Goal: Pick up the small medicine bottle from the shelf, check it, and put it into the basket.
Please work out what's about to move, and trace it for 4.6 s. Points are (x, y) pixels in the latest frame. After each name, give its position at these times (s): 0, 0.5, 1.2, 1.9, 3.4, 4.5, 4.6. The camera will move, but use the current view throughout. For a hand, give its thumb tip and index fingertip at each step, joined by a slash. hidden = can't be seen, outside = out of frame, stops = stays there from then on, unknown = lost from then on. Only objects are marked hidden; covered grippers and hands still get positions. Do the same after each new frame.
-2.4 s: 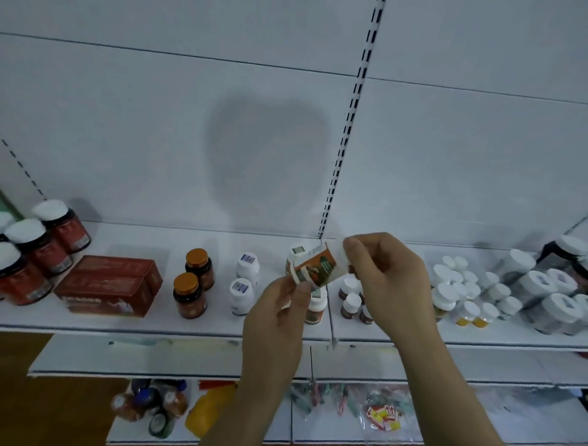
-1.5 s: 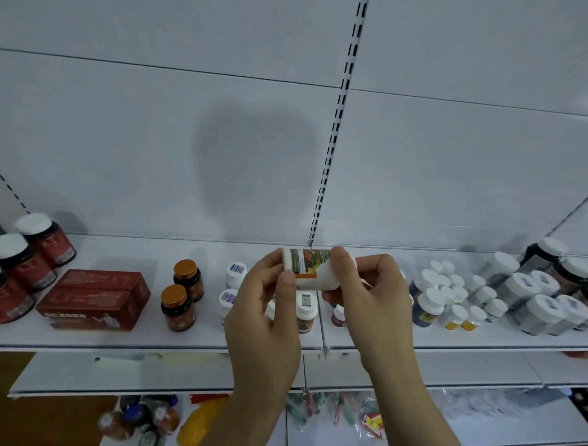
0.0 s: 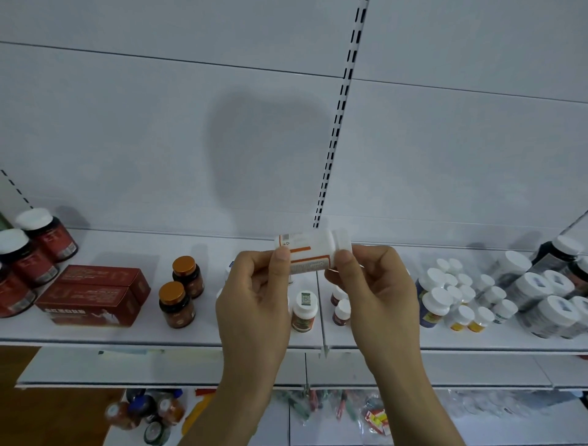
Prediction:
white medicine bottle with orange and green label: (312, 251) (319, 249) (311, 246) (309, 247) (322, 244) (464, 306) (539, 350)
left hand: (280, 250)/(283, 251) (290, 250)/(293, 246) (285, 255)/(283, 247) (285, 252)/(280, 247) (330, 250)/(293, 222) (411, 326)/(396, 280) (438, 346)/(428, 295)
right hand: (339, 252)/(343, 250) (357, 248)/(355, 243) (346, 244)/(345, 236) (341, 246)/(338, 243) (342, 264)/(338, 243) (461, 298)/(469, 283) (518, 339)/(528, 317)

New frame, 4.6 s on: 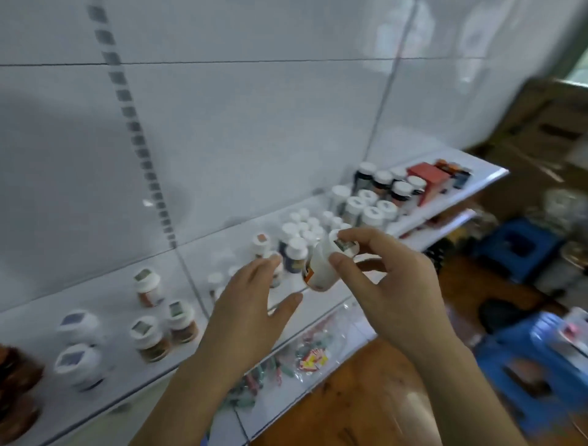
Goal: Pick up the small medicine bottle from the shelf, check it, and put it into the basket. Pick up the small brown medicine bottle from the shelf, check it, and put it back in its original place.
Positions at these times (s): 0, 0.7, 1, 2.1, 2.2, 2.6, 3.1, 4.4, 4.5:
white medicine bottle with orange and green label: (328, 261) outside outside outside outside outside outside hidden hidden
left hand: (300, 289)/(283, 251) outside outside outside outside outside outside (545, 334)/(483, 329) (494, 337)/(434, 331)
right hand: (333, 257)/(335, 238) outside outside outside outside outside outside (551, 294)/(492, 262) (498, 295)/(449, 265)

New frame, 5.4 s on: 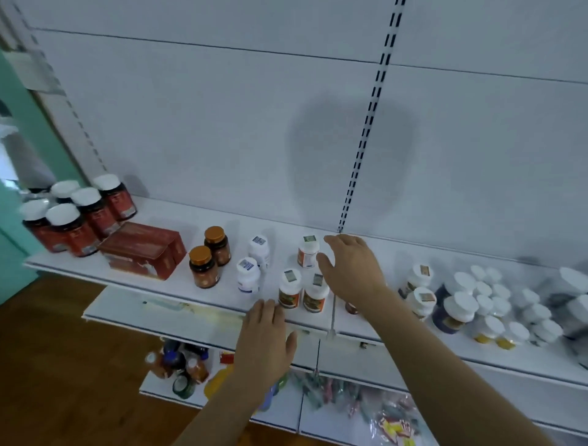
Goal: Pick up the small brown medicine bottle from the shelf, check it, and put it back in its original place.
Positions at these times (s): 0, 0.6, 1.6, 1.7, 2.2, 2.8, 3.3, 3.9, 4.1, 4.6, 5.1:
white medicine bottle with orange and green label: (308, 251) (310, 252) (350, 249) (345, 252) (315, 238) (328, 232) (327, 226) (326, 229) (330, 232) (334, 236) (331, 230)
left hand: (293, 332)/(275, 315) (281, 335)/(280, 317) (318, 247)/(321, 234) (318, 250)/(317, 229) (279, 231)/(289, 222) (292, 223)/(299, 210) (298, 219)/(299, 206) (301, 223)/(300, 218) (302, 221)/(304, 219) (303, 230)/(318, 236) (324, 230)/(302, 202)
right hand: (323, 252)/(328, 241) (310, 242)/(314, 239) (383, 250)/(384, 242) (382, 248)/(377, 250) (347, 239)/(345, 234) (361, 234)/(358, 232) (358, 223)/(357, 221) (356, 231)/(356, 222) (351, 230)/(365, 216) (320, 229)/(348, 213) (359, 253)/(352, 232)

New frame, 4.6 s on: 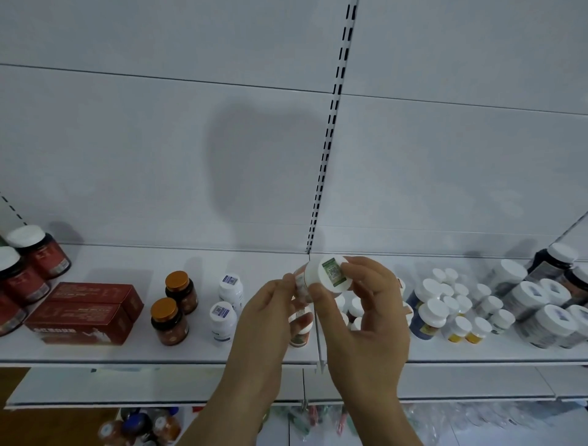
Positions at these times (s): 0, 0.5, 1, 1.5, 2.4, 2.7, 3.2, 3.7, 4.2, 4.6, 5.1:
white medicine bottle with orange and green label: (322, 277) (318, 271) (319, 278) (284, 275) (278, 295) stops
small brown-labelled bottle with white cap: (337, 327) (337, 327) (337, 327) (337, 327) (337, 327) (337, 327) (338, 328) (372, 325) (394, 314) (375, 312) (359, 303)
left hand: (287, 274)/(304, 278) (318, 279)/(290, 251) (315, 309)/(294, 260) (277, 328)/(258, 302) (278, 372)/(255, 338) (282, 378)/(258, 341) (294, 382)/(262, 351) (360, 337)/(361, 329) (380, 336)/(370, 311) (363, 328)/(354, 302) (349, 314)/(334, 288)
right hand: (315, 279)/(343, 261) (348, 289)/(340, 269) (355, 265)/(341, 267) (291, 269)/(293, 255) (295, 293)/(292, 284) (352, 308)/(348, 299) (341, 328)/(343, 329) (391, 316)/(392, 309) (416, 317)/(417, 306) (396, 311)/(394, 305) (390, 301)/(379, 301)

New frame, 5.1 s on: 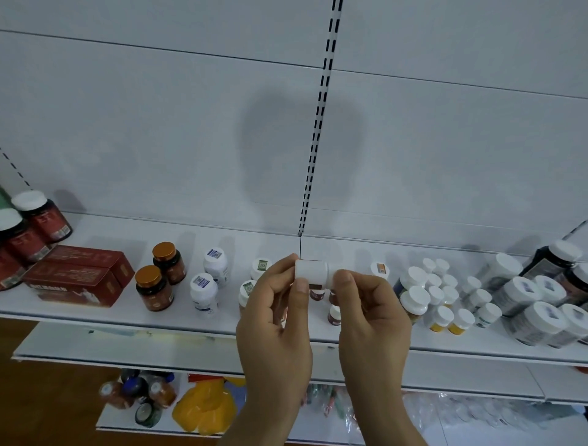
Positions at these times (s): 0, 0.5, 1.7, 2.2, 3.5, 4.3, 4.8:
small brown-labelled bottle with white cap: (318, 274) (323, 269) (346, 267) (337, 271) (318, 308) stops
small brown-labelled bottle with white cap: (335, 314) (335, 314) hidden hidden hidden (335, 311) (345, 300)
left hand: (301, 282)/(296, 259) (306, 278)/(306, 263) (320, 274)/(336, 270) (344, 274)/(318, 252) (309, 382)/(300, 351) (319, 348)/(309, 321) (331, 321)/(326, 308)
right hand: (348, 274)/(339, 274) (344, 274)/(343, 264) (336, 275)/(362, 255) (353, 281)/(346, 271) (324, 306)/(327, 309) (343, 312)/(346, 318) (356, 297)/(356, 296)

